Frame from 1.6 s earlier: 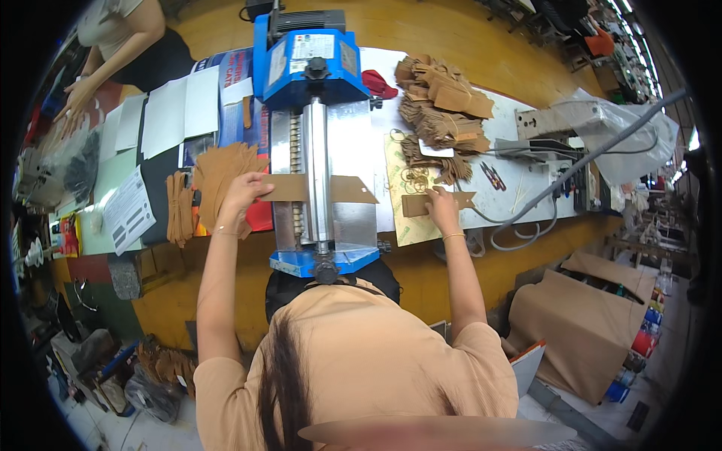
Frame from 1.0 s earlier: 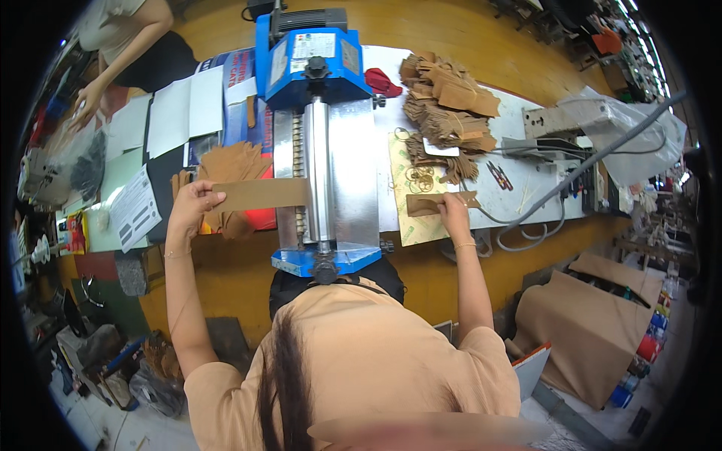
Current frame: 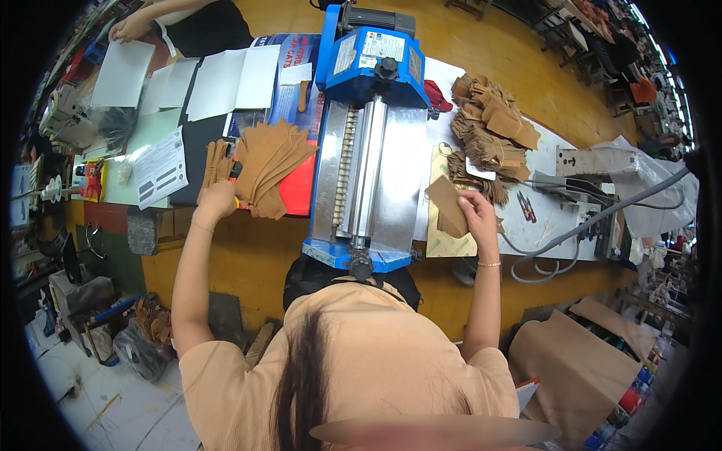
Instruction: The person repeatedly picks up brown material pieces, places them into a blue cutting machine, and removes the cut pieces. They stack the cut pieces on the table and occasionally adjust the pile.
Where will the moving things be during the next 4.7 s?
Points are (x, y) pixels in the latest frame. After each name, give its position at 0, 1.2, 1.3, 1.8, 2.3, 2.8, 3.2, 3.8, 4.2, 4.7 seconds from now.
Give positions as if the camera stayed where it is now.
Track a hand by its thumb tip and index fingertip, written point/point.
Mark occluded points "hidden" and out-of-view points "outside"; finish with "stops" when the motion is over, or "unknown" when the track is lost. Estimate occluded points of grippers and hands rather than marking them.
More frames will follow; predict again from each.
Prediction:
brown pointed leather strip: (449, 205) (373, 190) (357, 186) (314, 182) (254, 160) (260, 144) hidden hidden hidden hidden
brown pointed leather strip: hidden (467, 222) (467, 222) (467, 222) (467, 221) (466, 206) (429, 198) (390, 186) (367, 182) (327, 177)
left hand: (232, 203)/(239, 197) (333, 174)/(327, 169) (321, 170)/(319, 165) (268, 171)/(266, 167) (232, 146)/(234, 140) (229, 181)/(233, 176) (284, 202)/(282, 192) (347, 165)/(346, 181) (325, 177)/(321, 169) (282, 172)/(280, 171)
right hand: (460, 199)/(458, 195) (453, 212)/(455, 204) (458, 217)/(459, 208) (458, 226)/(461, 214) (469, 219)/(471, 215) (475, 204)/(474, 200) (422, 190)/(425, 186) (401, 187)/(408, 179) (455, 203)/(459, 203) (461, 224)/(463, 211)

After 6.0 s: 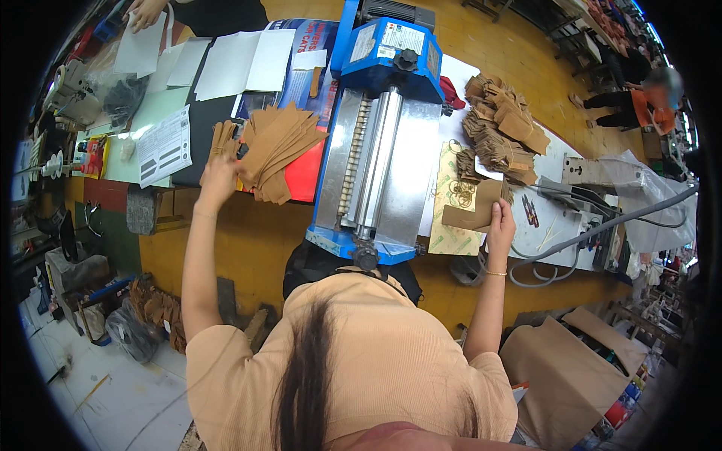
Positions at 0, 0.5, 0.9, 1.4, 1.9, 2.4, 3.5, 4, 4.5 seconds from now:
brown pointed leather strip: (489, 203) (426, 185) (408, 184) (380, 175) (340, 169) (284, 155) (271, 137) hidden hidden
brown pointed leather strip: (465, 219) (465, 219) (465, 219) (465, 219) (465, 219) (461, 215) (429, 188) (411, 182) (395, 179)
left hand: (232, 174)/(241, 172) (305, 172)/(308, 163) (348, 157)/(350, 164) (350, 153)/(347, 163) (295, 149)/(292, 152) (253, 131)/(253, 131) (298, 183)/(301, 173) (342, 168)/(344, 167) (351, 156)/(344, 165)
right hand: (496, 204)/(494, 199) (426, 176)/(428, 172) (398, 170)/(402, 165) (443, 194)/(446, 189) (462, 221)/(465, 209) (465, 223)/(468, 222) (428, 183)/(426, 176) (403, 169)/(404, 165) (429, 186)/(432, 178)

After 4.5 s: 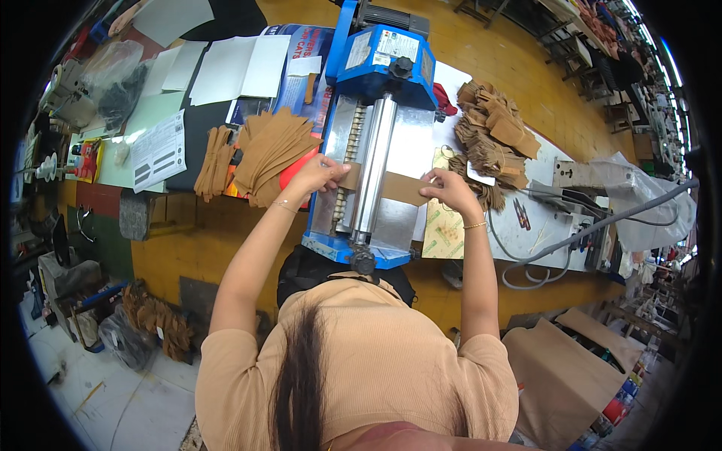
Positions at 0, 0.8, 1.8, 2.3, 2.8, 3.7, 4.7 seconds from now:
brown pointed leather strip: (388, 185) (317, 170) (265, 145) hidden hidden hidden hidden
bundle of narrow brown strips: (214, 162) (214, 162) (214, 162) (217, 159) (220, 162) (209, 163) (264, 146)
left hand: (345, 162)/(338, 171) (283, 159)/(277, 141) (249, 218)/(248, 197) (228, 162)/(201, 152) (233, 164)/(224, 158) (223, 166)/(219, 159) (284, 154)/(269, 158)
right hand: (422, 192)/(425, 184) (440, 214)/(442, 213) (442, 215)/(442, 213) (450, 214)/(451, 211) (447, 234)/(448, 232) (445, 223)/(446, 220) (456, 231)/(455, 228)

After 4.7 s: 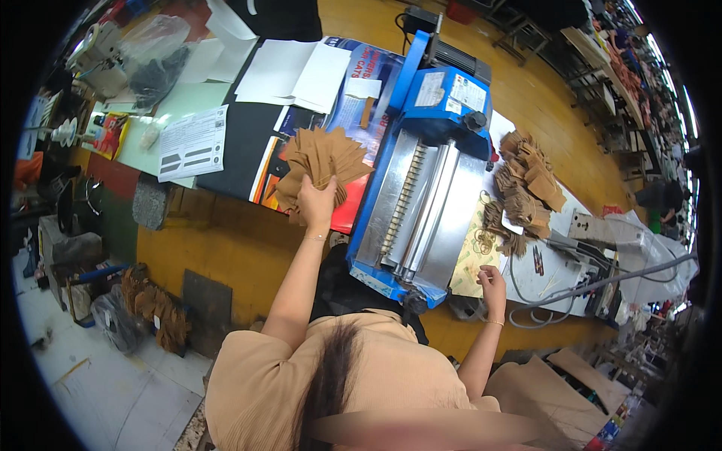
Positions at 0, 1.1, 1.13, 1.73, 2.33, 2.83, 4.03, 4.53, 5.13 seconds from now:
bundle of narrow brown strips: (316, 165) (317, 167) (316, 169) (316, 169) (320, 169) (320, 172) (329, 176) (335, 168) (308, 163)
fanned pile of brown leather pieces: (326, 169) (326, 169) (326, 169) (326, 169) (322, 171) (322, 174) (325, 175) (320, 173) (293, 169)
left hand: (334, 176)/(317, 176) (310, 161)/(280, 167) (301, 160)/(276, 167) (301, 168)/(289, 175) (312, 174)/(303, 179) (312, 179)/(299, 186) (312, 176)/(314, 186) (309, 171)/(316, 182) (281, 173)/(289, 172)
right hand: (481, 273)/(481, 269) (493, 264)/(493, 260) (494, 264)/(494, 259) (503, 262)/(505, 255) (331, 202)/(343, 204) (331, 187)/(335, 203) (332, 190)/(330, 190) (337, 190)/(325, 188) (301, 186)/(289, 183)

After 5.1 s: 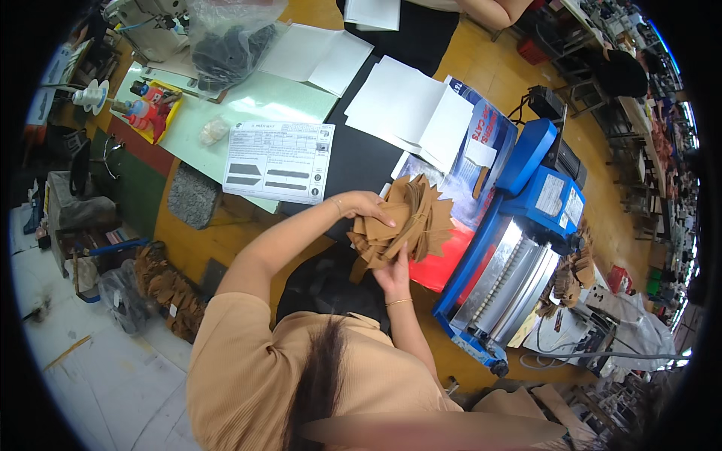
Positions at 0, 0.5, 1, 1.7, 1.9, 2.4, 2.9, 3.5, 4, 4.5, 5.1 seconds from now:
bundle of narrow brown strips: (414, 216) (334, 176) hidden hidden hidden hidden hidden hidden hidden hidden hidden
fanned pile of brown leather pieces: (403, 223) (332, 182) stops
large bundle of brown leather pieces: (583, 271) (583, 271) (583, 271) (583, 271) (583, 271) (579, 255) (592, 300) (564, 379) (553, 376) (539, 373) (543, 375)
left hand: (393, 226)/(391, 219) (311, 182)/(314, 173) (288, 152)/(282, 138) (524, 301)/(513, 302) (534, 344)/(531, 333) (522, 345)/(526, 337) (540, 359)/(550, 351) (518, 397)/(537, 367) (544, 370)/(543, 361) (536, 361)/(532, 356) (533, 376)/(536, 353)
right hand: (405, 240)/(387, 229) (324, 197)/(308, 196) (329, 252)/(323, 251) (548, 359)/(550, 350) (570, 314)/(575, 306) (575, 264)/(586, 240) (581, 305)/(601, 308) (544, 378)/(571, 384) (556, 392)/(556, 385) (543, 379)/(546, 373) (544, 380)/(544, 379)

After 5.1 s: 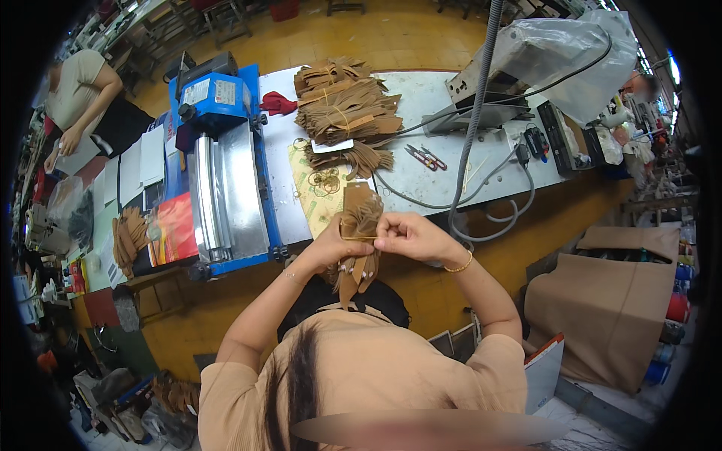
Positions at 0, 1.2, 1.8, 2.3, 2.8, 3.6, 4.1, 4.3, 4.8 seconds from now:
large bundle of brown leather pieces: (359, 238) (352, 201) (345, 202) (346, 205) (346, 199) stops
small banded bundle of brown strips: hidden hidden hidden (321, 217) (326, 223) (328, 253) (310, 259) (308, 262) (321, 267)
yellow rubber band: (362, 238) (401, 167) stops
left hand: (371, 250)/(365, 219) (344, 203)/(353, 195) (333, 208)/(339, 208) (331, 223)/(327, 217) (341, 238)/(329, 222) (324, 238)/(340, 244) (321, 256)/(327, 252) (318, 260)/(326, 254) (332, 264)/(333, 262)
right hand: (377, 243)/(386, 241) (375, 183)/(366, 190) (359, 195)/(362, 182) (360, 199)/(361, 180) (331, 226)/(332, 209) (340, 244)/(344, 243) (345, 253)/(348, 255) (348, 243)/(347, 240) (331, 257)/(335, 251)

